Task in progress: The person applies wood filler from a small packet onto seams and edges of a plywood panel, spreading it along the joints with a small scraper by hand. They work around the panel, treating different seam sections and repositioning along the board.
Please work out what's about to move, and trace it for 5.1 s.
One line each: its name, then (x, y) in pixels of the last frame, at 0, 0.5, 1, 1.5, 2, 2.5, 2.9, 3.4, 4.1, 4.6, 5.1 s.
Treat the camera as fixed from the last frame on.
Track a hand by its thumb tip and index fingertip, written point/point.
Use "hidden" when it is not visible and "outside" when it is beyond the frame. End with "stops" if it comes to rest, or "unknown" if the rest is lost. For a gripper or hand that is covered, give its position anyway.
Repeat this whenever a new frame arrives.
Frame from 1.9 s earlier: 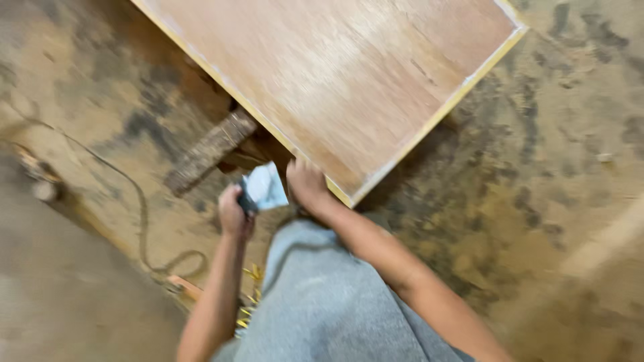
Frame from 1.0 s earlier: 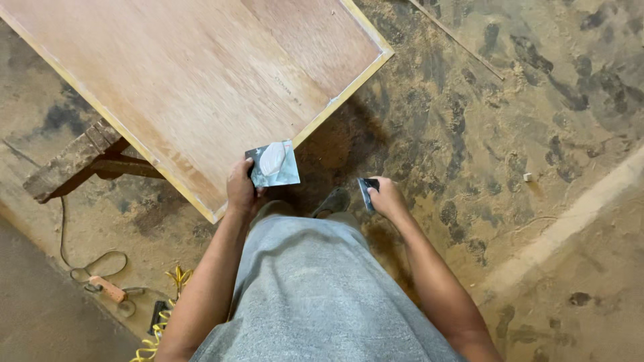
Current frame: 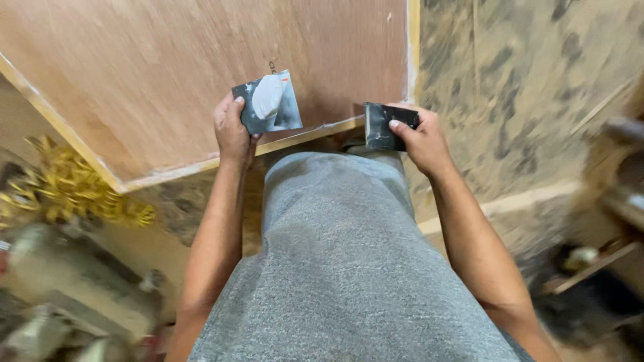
metal scraper with white filler blob: (268, 104) (342, 113) (361, 140) (311, 219) (365, 179) (366, 156) (365, 146) (370, 132) (372, 127) (340, 78) (335, 71)
small black scraper: (390, 127) (369, 97) (365, 165) (326, 136) (313, 115) (319, 92) (312, 61) (300, 14) (302, 68) (340, 46) (375, 48)
left hand: (240, 97)/(255, 91) (315, 118)/(327, 114) (333, 145)/(333, 130) (303, 238)/(298, 230) (355, 197)/(349, 188) (351, 175)/(346, 167) (350, 164)/(346, 152) (351, 149)/(348, 136) (355, 149)/(353, 138) (335, 103)/(325, 94) (330, 91)/(321, 83)
right hand: (392, 124)/(384, 112) (400, 80)/(380, 102) (393, 163)/(391, 175) (316, 119)/(321, 142) (316, 109)/(315, 126) (315, 76)/(314, 98) (311, 59)/(307, 78) (304, 5)/(301, 36) (323, 80)/(306, 90) (356, 39)/(327, 27) (399, 42)/(365, 42)

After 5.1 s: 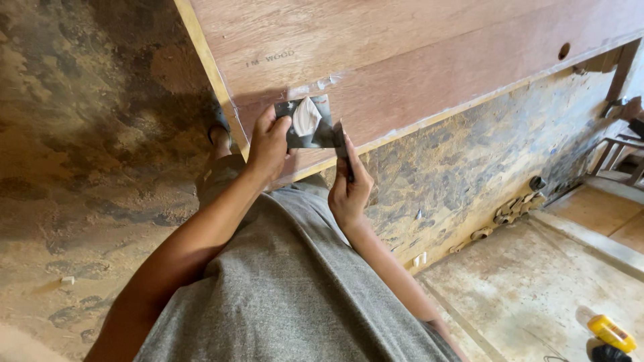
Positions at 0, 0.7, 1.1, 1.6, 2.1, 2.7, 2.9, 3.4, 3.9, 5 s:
metal scraper with white filler blob: (305, 122) (190, 119) (198, 126) (261, 148) (280, 153) (275, 155) (309, 144) (335, 145) (353, 123) (398, 88)
small black scraper: (342, 147) (290, 90) (289, 99) (317, 71) (333, 81) (352, 67) (364, 63) (357, 69) (409, 44) (463, 82)
left hand: (287, 119)/(293, 111) (165, 124)/(169, 114) (174, 127)/(177, 116) (242, 152)/(243, 139) (261, 160)/(263, 150) (256, 159)/(258, 147) (292, 147)/(295, 138) (324, 153)/(322, 138) (338, 126)/(340, 116) (385, 87)/(389, 80)
right hand: (346, 161)/(349, 138) (295, 114)/(290, 88) (310, 116)/(285, 97) (332, 85)/(313, 73) (336, 85)/(318, 78) (358, 75)/(334, 72) (376, 69)/(356, 68) (351, 85)/(347, 69) (411, 53)/(404, 45) (472, 73)/(456, 83)

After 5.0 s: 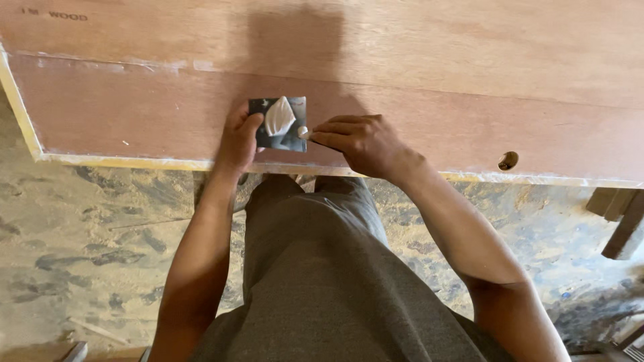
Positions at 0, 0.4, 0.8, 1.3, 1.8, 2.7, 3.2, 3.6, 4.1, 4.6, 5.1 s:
metal scraper with white filler blob: (279, 124) (227, 107) (230, 139) (239, 142) (260, 151) (323, 122) (277, 118) (219, 139) (228, 135) (240, 134) (242, 135)
small black scraper: (320, 139) (305, 94) (304, 85) (319, 89) (346, 100) (364, 141) (387, 90) (285, 76) (294, 74) (339, 98) (293, 100)
left hand: (260, 116)/(270, 112) (208, 110)/(211, 101) (212, 137)/(216, 131) (222, 141)/(228, 134) (243, 146)/(250, 141) (306, 122)/(312, 113) (256, 118)/(266, 110) (201, 140)/(205, 129) (206, 137)/(210, 125) (221, 137)/(225, 123) (223, 136)/(229, 124)
right hand: (335, 133)/(309, 136) (325, 102)/(305, 97) (307, 91)/(290, 76) (334, 99)/(312, 87) (355, 108)/(339, 95) (364, 148)/(369, 124) (390, 101)/(393, 89) (276, 88)/(283, 83) (287, 73)/(298, 82) (345, 100)/(335, 94) (287, 93)/(290, 93)

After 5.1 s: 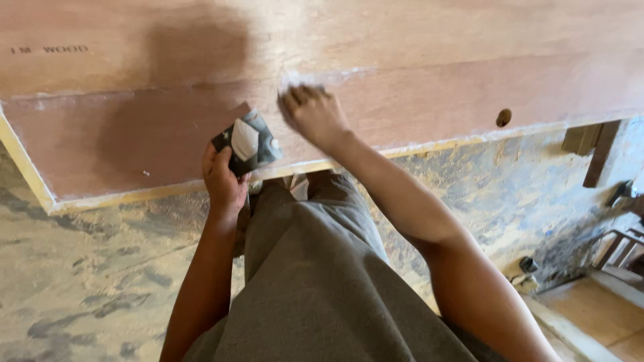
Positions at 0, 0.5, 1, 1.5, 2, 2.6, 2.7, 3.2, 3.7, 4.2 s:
metal scraper with white filler blob: (247, 143) (265, 144) (307, 132) (392, 115) (417, 102) (429, 98) (434, 95) (464, 85) (446, 83) (437, 103)
small black scraper: (292, 99) (355, 79) (381, 81) (461, 79) (494, 70) (523, 70) (521, 76) (534, 88) (500, 73) (512, 73)
left hand: (229, 147)/(232, 135) (245, 143)/(249, 131) (288, 133)/(291, 119) (377, 112)/(382, 102) (405, 99)/(409, 91) (418, 89)/(422, 82) (424, 89)/(427, 81) (455, 78)/(460, 68) (434, 81)/(440, 68) (424, 105)/(428, 92)
right hand: (286, 92)/(287, 92) (359, 85)/(347, 79) (374, 82)/(372, 81) (466, 86)/(452, 75) (492, 80)/(486, 70) (517, 81)/(513, 72) (517, 80)/(510, 72) (547, 84)/(531, 87) (507, 76)/(493, 76) (514, 80)/(505, 68)

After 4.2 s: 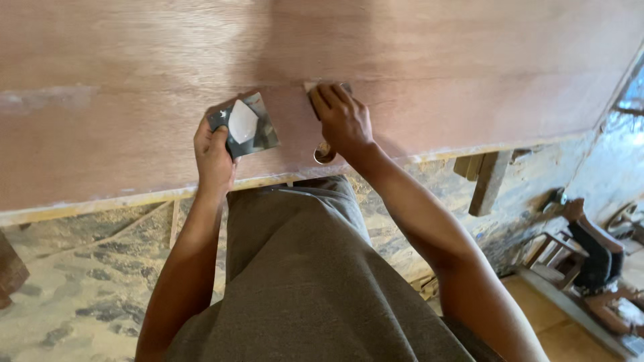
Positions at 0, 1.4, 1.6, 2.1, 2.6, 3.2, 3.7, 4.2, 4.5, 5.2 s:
metal scraper with white filler blob: (243, 125) (300, 112) (313, 111) (352, 115) (396, 115) (387, 114) (363, 116) (392, 97) (393, 78) (386, 71)
small black scraper: (326, 96) (394, 99) (409, 95) (448, 92) (479, 96) (489, 90) (424, 90) (415, 136) (472, 122) (467, 106)
left hand: (225, 126)/(229, 111) (282, 110)/(289, 99) (295, 106)/(303, 95) (337, 107)/(344, 99) (385, 106)/(391, 99) (374, 109)/(380, 104) (348, 108)/(355, 100) (377, 91)/(384, 87) (375, 74)/(382, 66) (366, 69)/(373, 59)
right hand: (330, 104)/(315, 90) (395, 101)/(386, 91) (407, 103)/(400, 90) (443, 96)/(436, 88) (475, 100)/(471, 91) (495, 96)/(491, 83) (427, 100)/(422, 85) (418, 143)/(420, 127) (481, 115)/(477, 109) (485, 94)/(478, 90)

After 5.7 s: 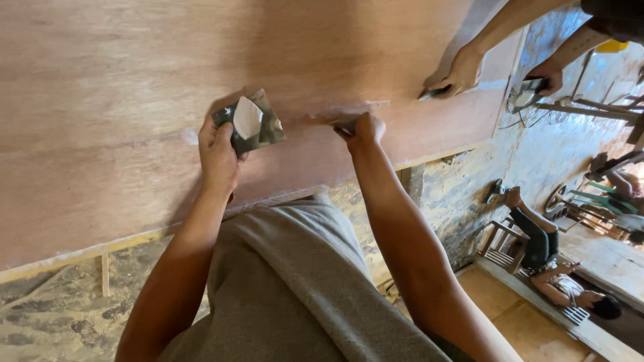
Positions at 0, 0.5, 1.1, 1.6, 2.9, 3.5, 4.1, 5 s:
metal scraper with white filler blob: (249, 122) (239, 128) (223, 136) (216, 139) (177, 159) (157, 133) (163, 158) (151, 156)
small black scraper: (344, 126) (324, 122) (318, 84) (303, 119) (257, 146) (254, 169) (263, 137) (241, 129)
left hand: (229, 121)/(235, 111) (219, 129)/(226, 119) (204, 138)/(208, 128) (197, 143)/(202, 132) (158, 166)/(158, 146) (142, 147)/(144, 129) (143, 165)/(144, 148) (132, 163)/(130, 146)
right hand: (362, 108)/(360, 104) (341, 101)/(340, 97) (330, 79)/(325, 72) (309, 97)/(305, 92) (270, 154)/(253, 145) (257, 174)/(242, 171) (271, 131)/(263, 123) (249, 107)/(251, 99)

